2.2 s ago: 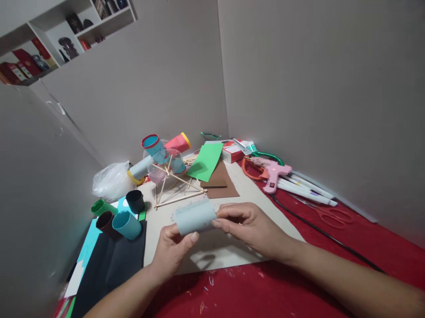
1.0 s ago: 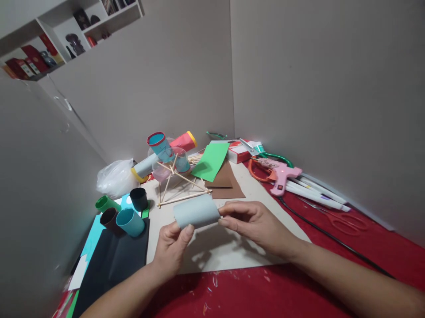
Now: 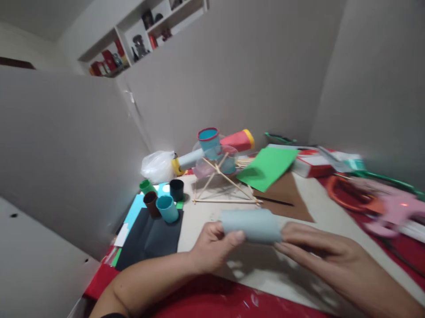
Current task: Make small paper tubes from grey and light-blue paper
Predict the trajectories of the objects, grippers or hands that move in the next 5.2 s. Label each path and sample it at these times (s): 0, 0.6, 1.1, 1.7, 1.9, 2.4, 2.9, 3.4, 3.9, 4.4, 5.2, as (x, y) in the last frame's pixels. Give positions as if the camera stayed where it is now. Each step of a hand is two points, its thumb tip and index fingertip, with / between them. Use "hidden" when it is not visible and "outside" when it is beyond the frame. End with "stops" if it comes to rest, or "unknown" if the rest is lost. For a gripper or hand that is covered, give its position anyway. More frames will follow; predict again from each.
grey-blue paper tube: (251, 226) (252, 225) (250, 231) (258, 224) (261, 219) (264, 220) (255, 230) (257, 240) (259, 240) (255, 239) (257, 236)
left hand: (245, 236)/(249, 244) (250, 240)/(253, 255) (248, 236)/(251, 251) (256, 247)/(263, 253) (224, 221)/(232, 212) (220, 217)/(224, 205) (250, 246)/(258, 239) (258, 258)/(255, 255) (262, 258)/(266, 268) (257, 253)/(262, 260) (258, 253)/(263, 254)
right hand: (273, 246)/(281, 256) (281, 231)/(287, 248) (279, 239)/(294, 261) (290, 224)/(295, 239) (295, 216)/(299, 231) (295, 211)/(294, 221) (278, 215)/(280, 224) (272, 258)/(260, 258) (269, 255)/(268, 268) (270, 253)/(264, 257) (269, 249)/(267, 259)

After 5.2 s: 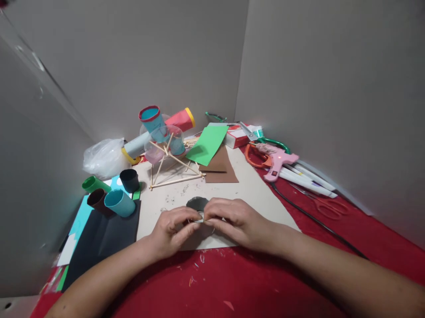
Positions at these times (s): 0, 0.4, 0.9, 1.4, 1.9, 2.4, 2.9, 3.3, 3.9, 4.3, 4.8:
grey-blue paper tube: (198, 211) (203, 207) (219, 188) (203, 201) (205, 211) (195, 212) (184, 200) (182, 199) (183, 200) (204, 219) (208, 207)
left hand: (199, 226)/(203, 225) (200, 220)/(206, 218) (186, 206)/(176, 185) (196, 207)/(190, 190) (210, 229)/(185, 191) (210, 233)/(186, 195) (195, 214)/(175, 188) (196, 210)/(173, 183) (195, 209)/(171, 181) (211, 236)/(191, 190) (199, 222)/(185, 189)
right hand: (206, 220)/(206, 228) (212, 217)/(215, 225) (246, 173)/(244, 179) (215, 184)/(220, 187) (212, 196)/(220, 196) (203, 216)/(207, 214) (205, 204)/(207, 201) (209, 200)/(209, 204) (209, 198)/(209, 202) (211, 206)/(206, 198) (218, 192)/(222, 199)

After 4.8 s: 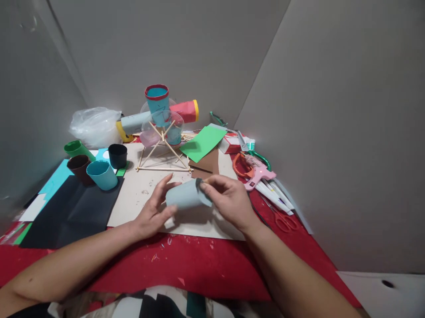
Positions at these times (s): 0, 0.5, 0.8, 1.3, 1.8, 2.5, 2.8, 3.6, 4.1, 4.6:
grey-blue paper tube: (189, 195) (175, 205) (172, 209) (170, 204) (170, 210) (173, 211) (170, 208) (180, 201) (186, 199) (188, 198)
left hand: (177, 207)/(171, 175) (182, 204)/(184, 201) (178, 221)/(178, 215) (173, 208)/(171, 209) (166, 212)/(167, 209) (163, 211)/(158, 212) (164, 210)/(161, 212) (169, 203)/(169, 205) (171, 193)/(164, 207) (169, 194)/(161, 209)
right hand: (201, 185)/(203, 192) (188, 194)/(195, 202) (181, 211)/(188, 220) (180, 203)/(191, 219) (179, 208)/(191, 219) (178, 209)/(187, 219) (174, 204)/(179, 211) (181, 208)/(187, 211) (189, 209)/(197, 208) (190, 204)/(195, 210)

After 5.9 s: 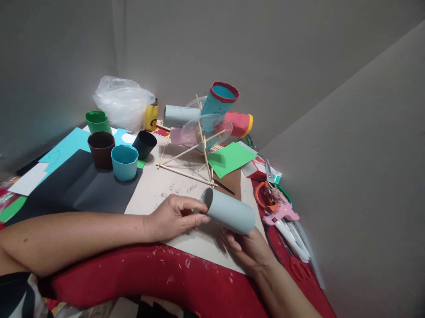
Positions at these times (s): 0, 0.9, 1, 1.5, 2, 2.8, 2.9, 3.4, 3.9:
grey-blue paper tube: (228, 211) (220, 269) (219, 269) (213, 259) (215, 255) (215, 243) (215, 242) (217, 239) (222, 246)
left hand: (210, 222)/(208, 219) (234, 254)/(219, 253) (229, 258)/(216, 256) (219, 261)/(211, 268) (221, 258)/(213, 266) (219, 251)/(215, 257) (219, 251)/(215, 259) (222, 246)/(221, 254) (224, 249)/(225, 247)
right hand: (224, 220)/(226, 233) (231, 252)/(230, 237) (228, 254)/(228, 243) (227, 254)/(226, 261) (225, 250)/(226, 256) (227, 247)/(229, 256) (226, 247)/(228, 258) (227, 246)/(228, 254) (236, 247)/(235, 257)

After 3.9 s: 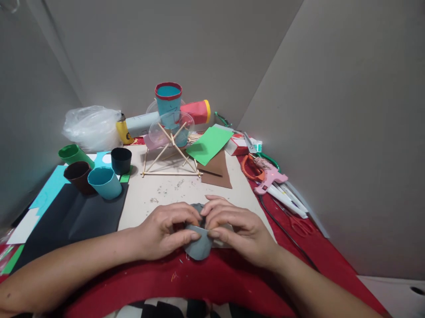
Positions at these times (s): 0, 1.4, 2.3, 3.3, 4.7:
grey-blue paper tube: (198, 233) (198, 231) (196, 228) (202, 226) (204, 226)
left hand: (200, 236)/(202, 233) (200, 239)/(202, 241) (196, 229)/(198, 230) (197, 229)/(198, 232) (198, 224)/(194, 231)
right hand: (208, 231)/(211, 240) (207, 234)/(209, 243) (206, 225)/(210, 235) (208, 224)/(211, 233) (210, 223)/(212, 230)

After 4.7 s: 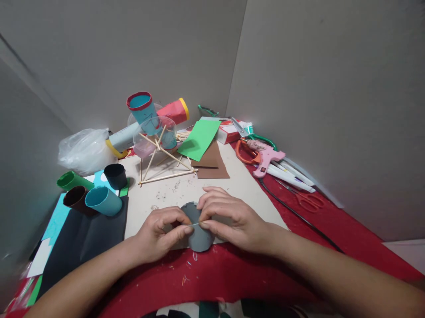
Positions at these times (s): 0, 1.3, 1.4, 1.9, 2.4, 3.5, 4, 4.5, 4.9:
grey-blue paper tube: (197, 227) (198, 230) (199, 229) (198, 233) (194, 229) (189, 228) (196, 238) (203, 255) (203, 243)
left hand: (192, 226)/(191, 233) (194, 229)/(193, 230) (195, 230)/(193, 226) (196, 232)/(190, 229) (194, 229)/(188, 234) (193, 234)/(198, 239) (193, 225)/(189, 235) (194, 235)/(193, 243) (192, 231)/(189, 241)
right hand: (201, 224)/(205, 230) (199, 228)/(203, 233) (200, 227)/(206, 235) (197, 229)/(201, 232) (200, 227)/(202, 230) (200, 231)/(202, 240) (202, 224)/(202, 226) (203, 234)/(210, 244) (206, 231)/(204, 229)

